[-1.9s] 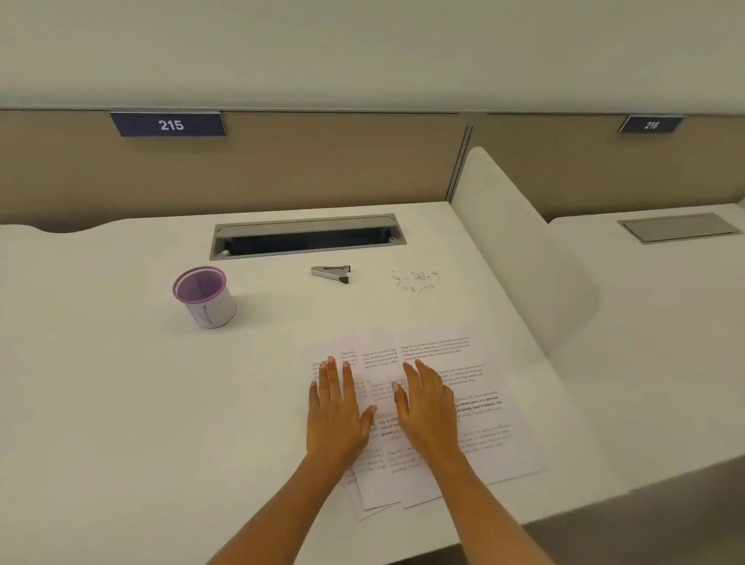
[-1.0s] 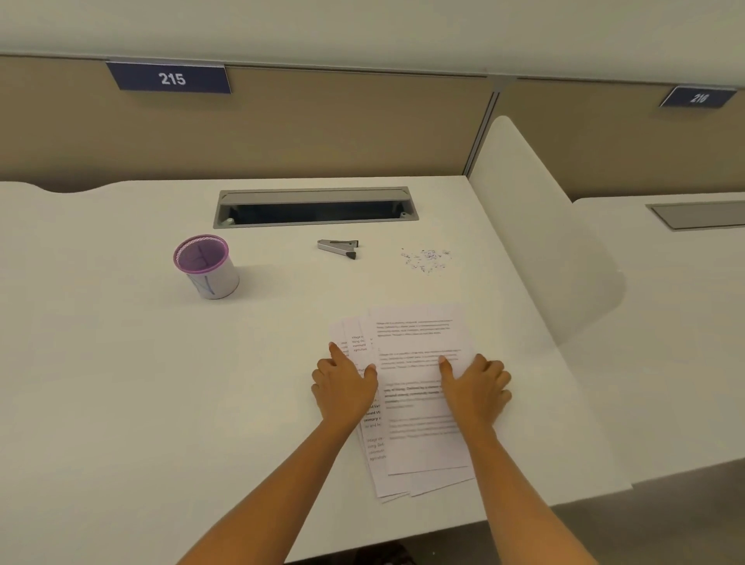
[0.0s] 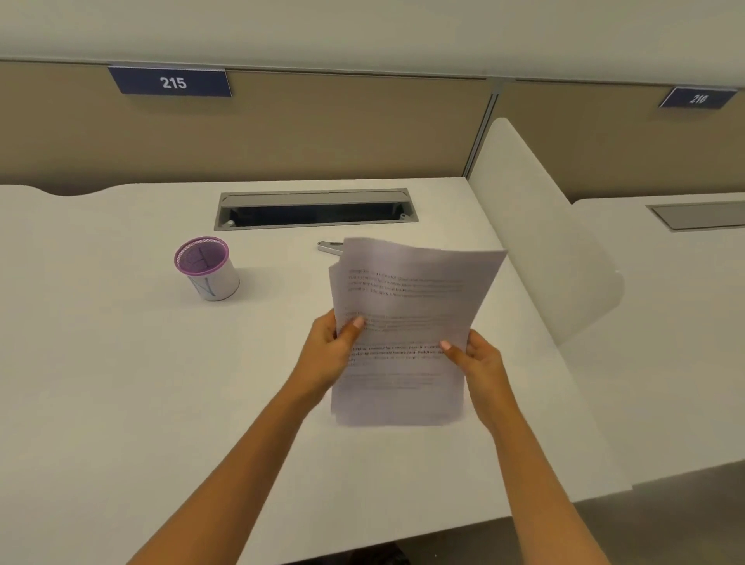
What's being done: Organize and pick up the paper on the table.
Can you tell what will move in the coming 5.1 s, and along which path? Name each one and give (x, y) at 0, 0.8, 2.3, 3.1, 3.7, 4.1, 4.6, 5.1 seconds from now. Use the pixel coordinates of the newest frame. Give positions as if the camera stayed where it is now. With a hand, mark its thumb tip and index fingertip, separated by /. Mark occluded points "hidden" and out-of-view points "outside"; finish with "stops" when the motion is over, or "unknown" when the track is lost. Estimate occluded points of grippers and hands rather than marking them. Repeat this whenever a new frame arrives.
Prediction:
stack of printed paper sheets: (405, 331) (383, 322) (386, 335) (387, 332) (403, 299) (400, 305) (398, 340) (361, 300)
left hand: (360, 314)/(374, 306) (331, 309)/(349, 306) (291, 317)/(297, 297) (293, 317)/(303, 311) (319, 358)/(324, 345) (339, 283)/(353, 266) (335, 325)/(350, 306) (299, 296)/(309, 284)
right hand: (443, 340)/(445, 322) (423, 336)/(419, 317) (462, 353)/(456, 337) (490, 339)/(476, 330) (429, 330)/(433, 306) (437, 328)/(429, 315) (424, 351)/(422, 330) (454, 345)/(445, 323)

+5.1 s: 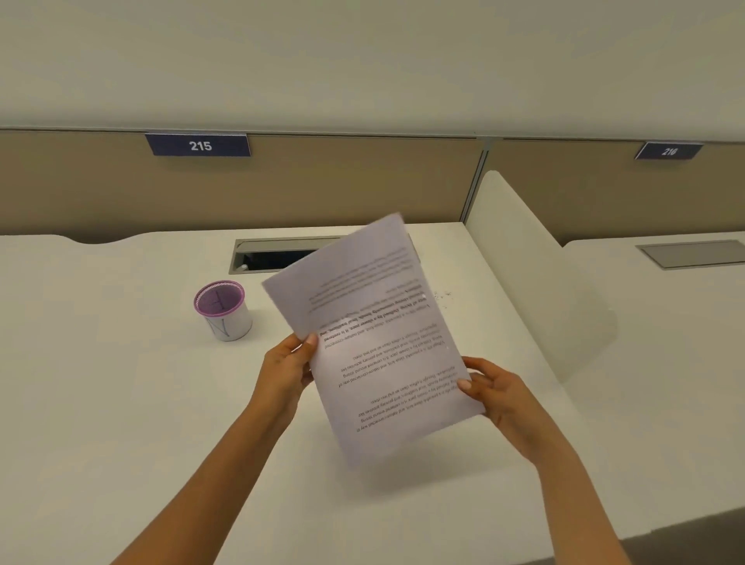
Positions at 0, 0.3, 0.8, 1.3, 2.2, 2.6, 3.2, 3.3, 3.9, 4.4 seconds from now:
stack of printed paper sheets: (372, 338) (360, 335) (385, 352) (392, 367) (405, 395) (392, 439) (358, 366) (361, 351) (391, 362) (369, 386)
left hand: (314, 334)/(323, 323) (310, 357)/(317, 345) (284, 356)/(282, 339) (297, 353)/(310, 338) (310, 385)/(308, 360) (361, 372)/(374, 359) (304, 322)/(325, 320) (308, 312)/(329, 308) (337, 336)/(357, 319) (315, 323)/(334, 323)
right hand: (460, 380)/(451, 359) (426, 397)/(421, 377) (453, 380)/(444, 364) (465, 387)/(453, 375) (457, 357)/(450, 355) (417, 371)/(415, 373) (429, 330)/(415, 309) (420, 351)/(408, 328) (415, 371)/(412, 356) (400, 379)/(392, 365)

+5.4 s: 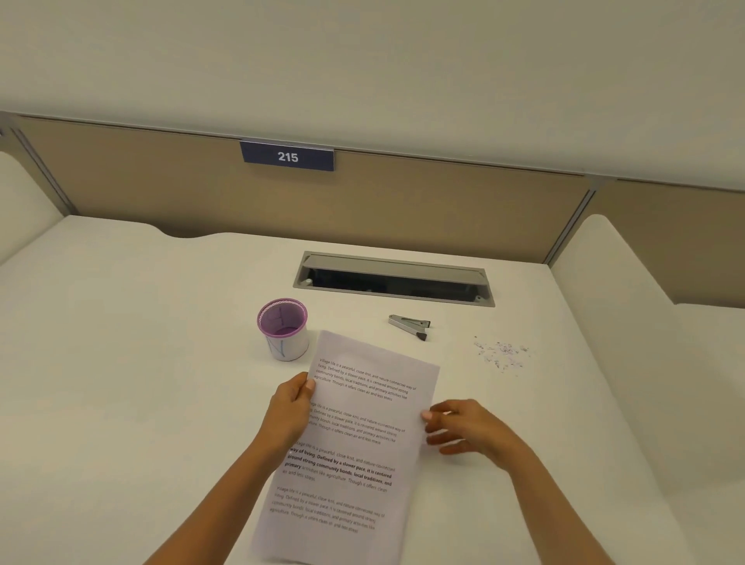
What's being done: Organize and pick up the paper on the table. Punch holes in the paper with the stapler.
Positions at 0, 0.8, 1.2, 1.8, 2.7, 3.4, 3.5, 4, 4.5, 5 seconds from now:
stack of printed paper sheets: (353, 448) (357, 433) (356, 439) (357, 466) (325, 557) (339, 557) (341, 556) (329, 556) (332, 546) (366, 489)
small silver stapler: (410, 326) (402, 326) (405, 306) (439, 333) (445, 402) (438, 393) (434, 395) (481, 345) (484, 416) (473, 430)
left hand: (311, 380)/(326, 386) (326, 379)/(339, 392) (329, 376)/(339, 393) (347, 372)/(344, 402) (333, 432)/(335, 456) (335, 443)/(339, 463) (333, 438)/(337, 460) (321, 423)/(329, 443) (324, 420)/(334, 438) (342, 406)/(350, 397)
right hand: (421, 418)/(426, 417) (405, 333)/(412, 323) (399, 311)/(399, 315) (424, 344)/(418, 317) (427, 406)/(421, 379) (417, 388)/(415, 380) (409, 386)/(409, 376) (484, 341)/(466, 326) (430, 384)/(432, 384) (420, 390)/(422, 408)

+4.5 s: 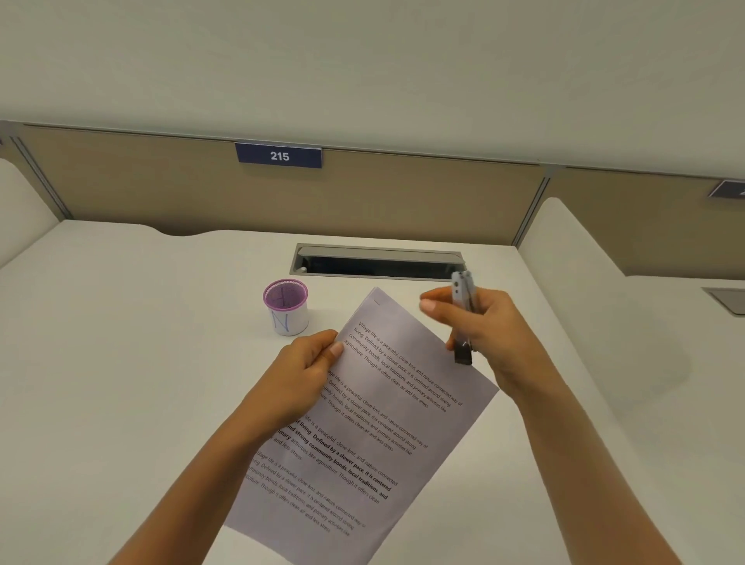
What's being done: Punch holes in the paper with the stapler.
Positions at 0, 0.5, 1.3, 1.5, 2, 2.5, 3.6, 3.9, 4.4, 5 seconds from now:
stack of printed paper sheets: (355, 433) (380, 379) (374, 371) (359, 394) (368, 408) (326, 423) (371, 415) (359, 380) (363, 377) (356, 370)
small silver stapler: (463, 317) (456, 317) (459, 310) (482, 280) (458, 287) (446, 279) (439, 308) (445, 326) (429, 338) (423, 336)
left hand: (342, 341)/(349, 359) (357, 322)/(361, 321) (375, 289)/(374, 289) (385, 270)/(390, 281) (384, 290)/(396, 300) (385, 291)/(413, 284) (366, 288)/(370, 298) (347, 282)/(351, 294) (352, 278)/(355, 284) (354, 284)/(358, 282)
right hand: (423, 301)/(424, 306) (416, 300)/(419, 313) (403, 296)/(406, 307) (427, 279)/(425, 286) (399, 274)/(380, 263) (392, 266)/(392, 275) (387, 289)/(387, 296) (410, 305)/(396, 283) (405, 322)/(389, 291) (425, 294)/(392, 299)

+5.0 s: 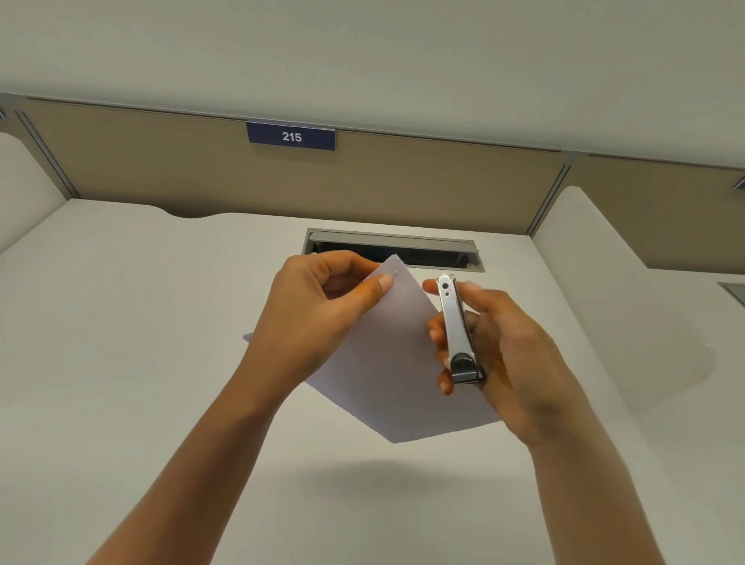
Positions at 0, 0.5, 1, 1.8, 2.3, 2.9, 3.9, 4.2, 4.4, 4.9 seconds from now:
stack of printed paper sheets: (388, 363) (376, 359) (365, 395) (390, 382) (398, 367) (388, 382) (385, 411) (379, 407) (376, 409) (383, 416)
small silver stapler: (456, 330) (443, 310) (440, 318) (444, 319) (444, 320) (438, 333) (440, 342) (441, 339) (455, 333) (469, 346)
left hand: (387, 273)/(390, 272) (386, 268)/(388, 244) (404, 282)/(408, 257) (406, 287)/(412, 250) (412, 295)/(409, 245) (420, 303)/(412, 248) (412, 304)/(409, 264) (412, 304)/(410, 265) (414, 309)/(415, 271) (421, 314)/(422, 275)
right hand: (460, 286)/(423, 289) (446, 299)/(433, 275) (453, 312)/(426, 286) (455, 321)/(435, 298) (451, 316)/(427, 304) (443, 317)/(419, 315) (453, 316)/(418, 324) (442, 324)/(425, 314) (438, 329)/(433, 310) (451, 342)/(445, 315)

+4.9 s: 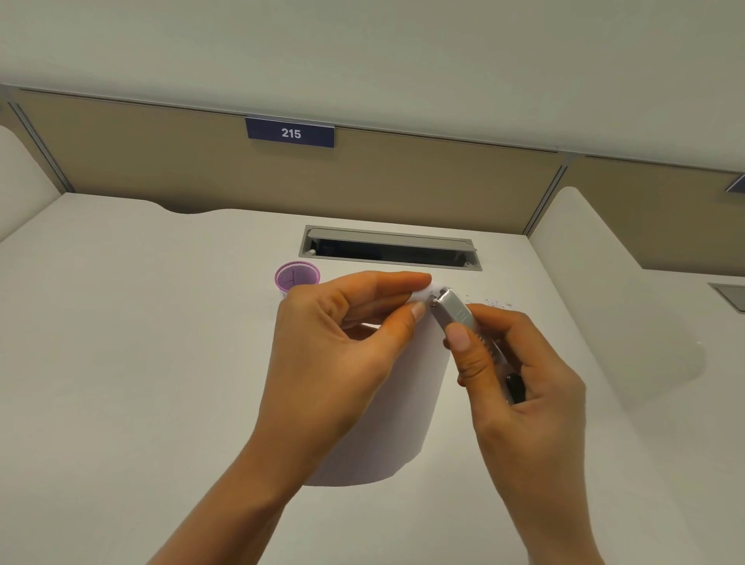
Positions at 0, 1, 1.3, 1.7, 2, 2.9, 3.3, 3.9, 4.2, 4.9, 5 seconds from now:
stack of printed paper sheets: (390, 408) (385, 410) (376, 408) (375, 407) (404, 400) (372, 424) (371, 398) (380, 393) (376, 386) (365, 406) (367, 408)
small silver stapler: (475, 340) (485, 331) (459, 328) (466, 330) (477, 327) (459, 337) (467, 334) (478, 299) (481, 305) (478, 297) (480, 298)
left hand: (427, 308)/(429, 269) (420, 303)/(417, 271) (411, 289)/(411, 249) (422, 301)/(429, 265) (435, 303)/(442, 260) (416, 299)/(417, 262) (400, 284)/(401, 250) (419, 285)/(422, 249) (420, 282)/(423, 244) (423, 291)/(434, 260) (427, 295)/(438, 262)
right hand: (457, 336)/(451, 310) (503, 303)/(467, 302) (463, 329)/(440, 301) (470, 322)/(450, 299) (471, 320)/(456, 295) (477, 302)/(425, 316) (490, 288)/(435, 304) (465, 305)/(453, 275) (454, 308)/(455, 276) (473, 304)/(457, 278) (478, 308)/(459, 280)

